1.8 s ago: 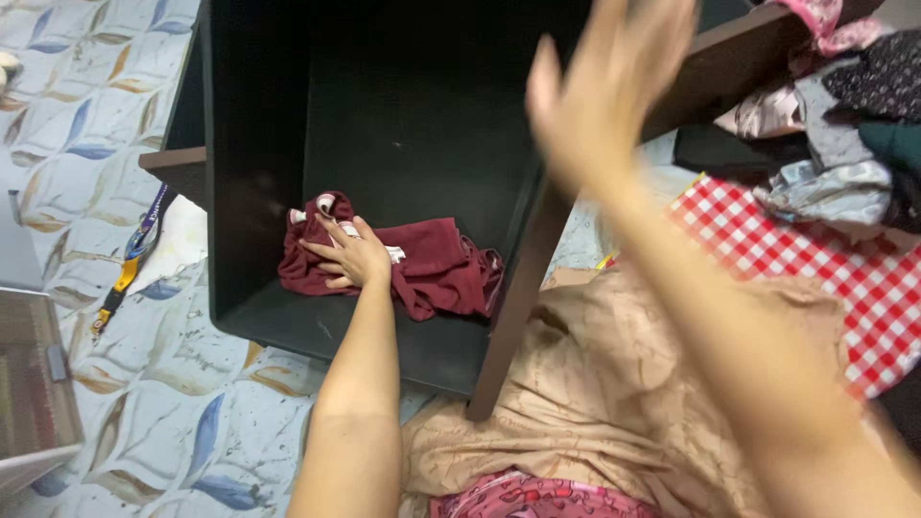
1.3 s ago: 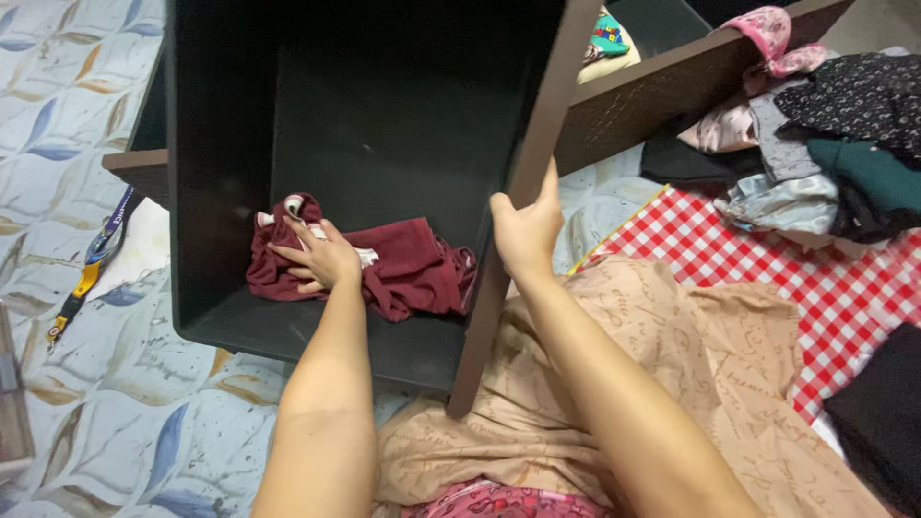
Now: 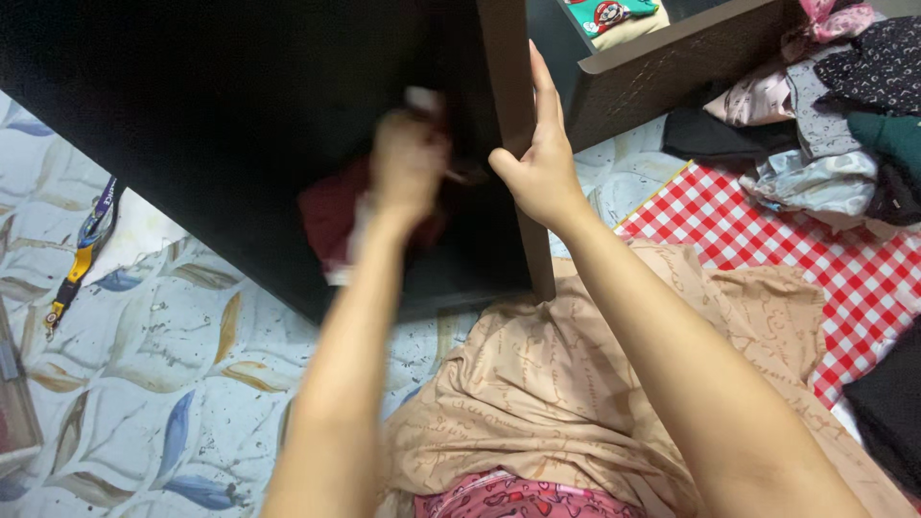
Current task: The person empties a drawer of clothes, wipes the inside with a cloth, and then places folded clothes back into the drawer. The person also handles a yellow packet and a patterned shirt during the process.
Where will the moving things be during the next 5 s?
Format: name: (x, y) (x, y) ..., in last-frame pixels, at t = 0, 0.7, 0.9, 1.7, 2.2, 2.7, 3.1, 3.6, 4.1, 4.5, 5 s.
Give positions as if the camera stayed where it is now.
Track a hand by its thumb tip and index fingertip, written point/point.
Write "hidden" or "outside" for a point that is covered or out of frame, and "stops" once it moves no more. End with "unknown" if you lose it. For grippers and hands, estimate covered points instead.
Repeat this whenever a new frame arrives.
black plastic drawer with brown front: (317, 101) (306, 102) (315, 99) (307, 108) (299, 103) (296, 109) (303, 110) (324, 112) (319, 109) (295, 123) (290, 131)
maroon cloth with white trim: (360, 201) (348, 232) (332, 234) (371, 228) (334, 223) (309, 237) (306, 293) (306, 356) (337, 330) (328, 349) (328, 352)
left hand: (437, 155)/(430, 136) (449, 216)/(438, 210) (403, 201)/(393, 181) (486, 204)/(485, 183) (391, 245)/(397, 229) (348, 252)/(347, 243) (348, 272)/(341, 274) (276, 260)/(268, 269) (475, 216)/(469, 213) (334, 258)/(326, 254) (343, 268)/(329, 252)
right hand: (503, 149)/(535, 49) (496, 146)/(531, 39) (498, 147)/(534, 38) (495, 152)/(527, 44) (495, 150)/(529, 42) (492, 150)/(522, 44) (498, 155)/(525, 49) (518, 146)/(551, 38) (512, 150)/(542, 45) (497, 152)/(520, 44) (492, 151)/(511, 47)

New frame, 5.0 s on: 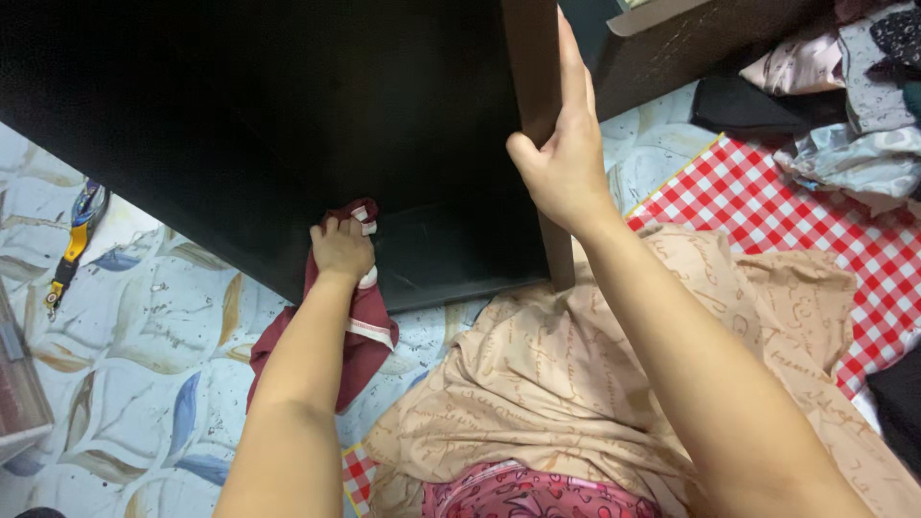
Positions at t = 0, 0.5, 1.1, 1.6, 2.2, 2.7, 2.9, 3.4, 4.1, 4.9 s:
black plastic drawer with brown front: (317, 98) (319, 90) (324, 76) (336, 75) (331, 87) (333, 85) (332, 80) (346, 90) (325, 108) (327, 97)
maroon cloth with white trim: (343, 319) (329, 372) (333, 290) (326, 313) (336, 365) (349, 290) (344, 292) (345, 307) (334, 335) (317, 344)
left hand: (363, 238)/(351, 221) (317, 344)/(313, 342) (371, 174)/(348, 152) (364, 232)/(346, 202) (362, 336)/(339, 330) (461, 213)/(469, 196) (445, 227)/(450, 207) (377, 238)/(370, 213) (308, 230)/(293, 228) (351, 296)/(347, 290)
right hand: (528, 135)/(563, 19) (531, 132)/(573, 4) (533, 136)/(579, 12) (534, 134)/(584, 14) (543, 136)/(587, 15) (547, 139)/(592, 14) (548, 134)/(595, 12) (556, 133)/(601, 17) (531, 134)/(570, 12) (529, 133)/(567, 11)

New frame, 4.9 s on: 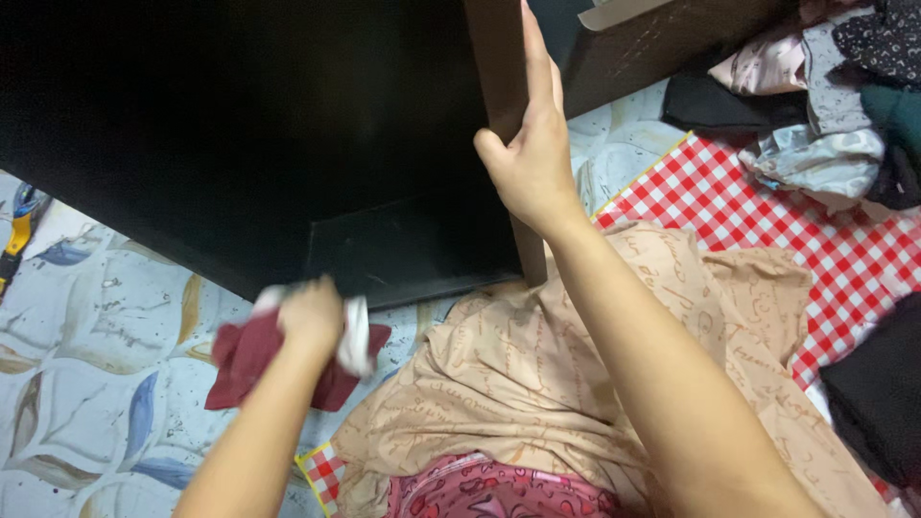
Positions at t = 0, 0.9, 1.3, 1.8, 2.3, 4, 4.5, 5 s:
black plastic drawer with brown front: (288, 98) (299, 74) (293, 70) (264, 95) (277, 99) (276, 100) (833, 51) outside
maroon cloth with white trim: (288, 350) (303, 311) (309, 312) (280, 389) (434, 264) (294, 443) (294, 443) hidden
left hand: (323, 300)/(319, 293) (350, 239)/(328, 223) (352, 237)/(331, 223) (301, 356)/(290, 352) (489, 215)/(486, 186) (156, 160)/(156, 176) unknown
right hand: (497, 136)/(531, 15) (506, 138)/(539, 16) (496, 135)/(527, 18) (493, 120)/(525, 1) (502, 114)/outside (518, 187)/(554, 120) (742, 228)/(743, 207) outside

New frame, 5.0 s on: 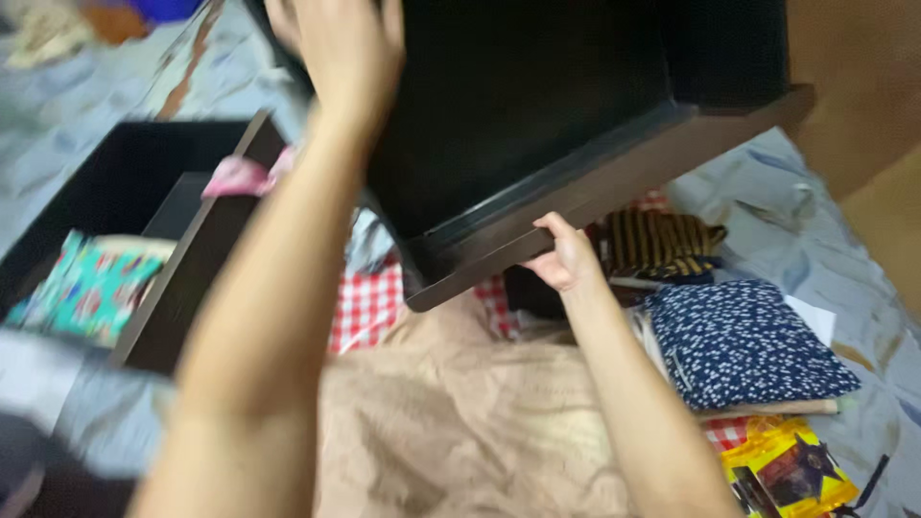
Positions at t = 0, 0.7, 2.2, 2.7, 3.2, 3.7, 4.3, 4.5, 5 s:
black plastic drawer with brown front: (532, 86) (661, 55) (609, 110) (600, 118) (613, 107) stops
right hand: (541, 221)/(531, 209) (625, 135)/(617, 142) (574, 135)/(575, 150) (571, 151)/(593, 180) (338, 250)/(329, 265) (126, 326)/(110, 345) (187, 299)/(177, 277) (328, 210)/(311, 220) (529, 242)/(528, 233)

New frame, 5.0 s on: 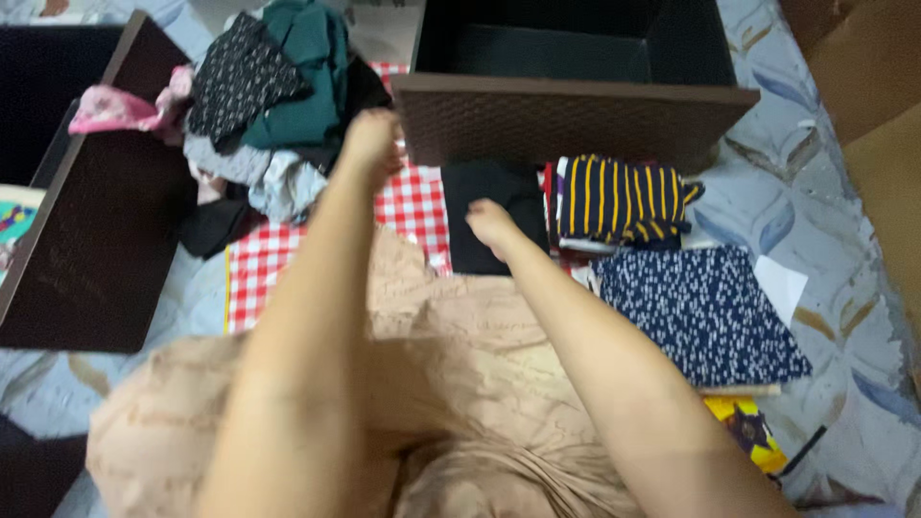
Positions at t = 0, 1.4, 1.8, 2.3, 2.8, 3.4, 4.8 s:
black plastic drawer with brown front: (573, 58) (573, 58) (562, 85) (549, 63) stops
folded black garment: (494, 213) (359, 118) outside (587, 1) (591, 67) (507, 11) (588, 55)
folded white garment: hidden hidden (461, 53) (566, 66) (559, 132) (572, 126) (586, 146)
left hand: (398, 122)/(401, 129) (343, 93)/(365, 100) outside outside (526, 44)/(501, 58) (503, 10)/outside (534, 87)/(527, 68)
right hand: (468, 212)/(468, 200) (529, 148)/(523, 138) (619, 125)/(614, 115) (660, 21)/(627, 42) (605, 67)/(606, 69) (592, 146)/(569, 117) (639, 104)/(634, 87)

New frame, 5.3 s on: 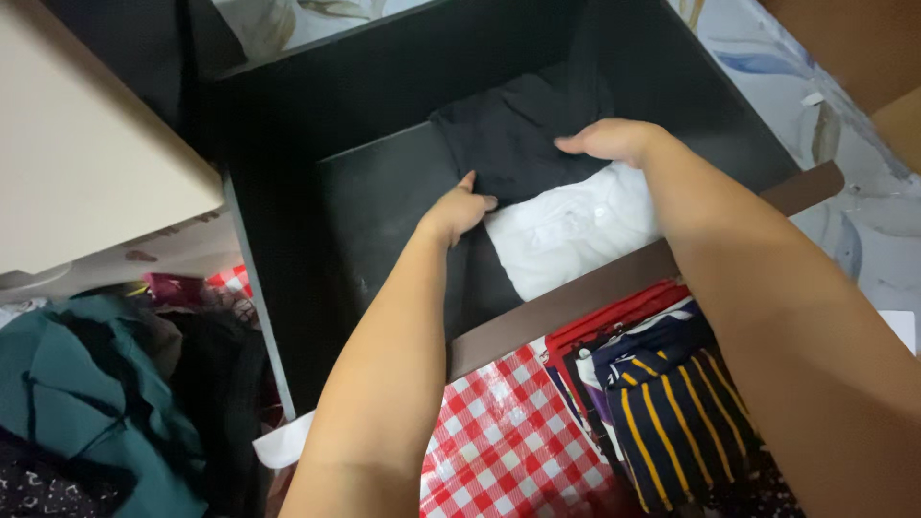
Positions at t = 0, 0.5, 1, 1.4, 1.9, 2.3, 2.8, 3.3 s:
black garment with small white pattern: (40, 479) (40, 479) (40, 479) (40, 479) (40, 479) (40, 479) (40, 479) outside
left hand: (502, 207)/(474, 168) (512, 237)/(490, 240) (504, 191)/(503, 176) (460, 153)/(453, 131) (318, 299)/(307, 265) outside outside outside
right hand: (562, 146)/(570, 138) (595, 197)/(617, 176) (580, 150)/(577, 132) (569, 136)/(557, 115) (471, 272)/(453, 260) outside/(226, 509) (182, 504)/(148, 493) (47, 500)/(14, 460)

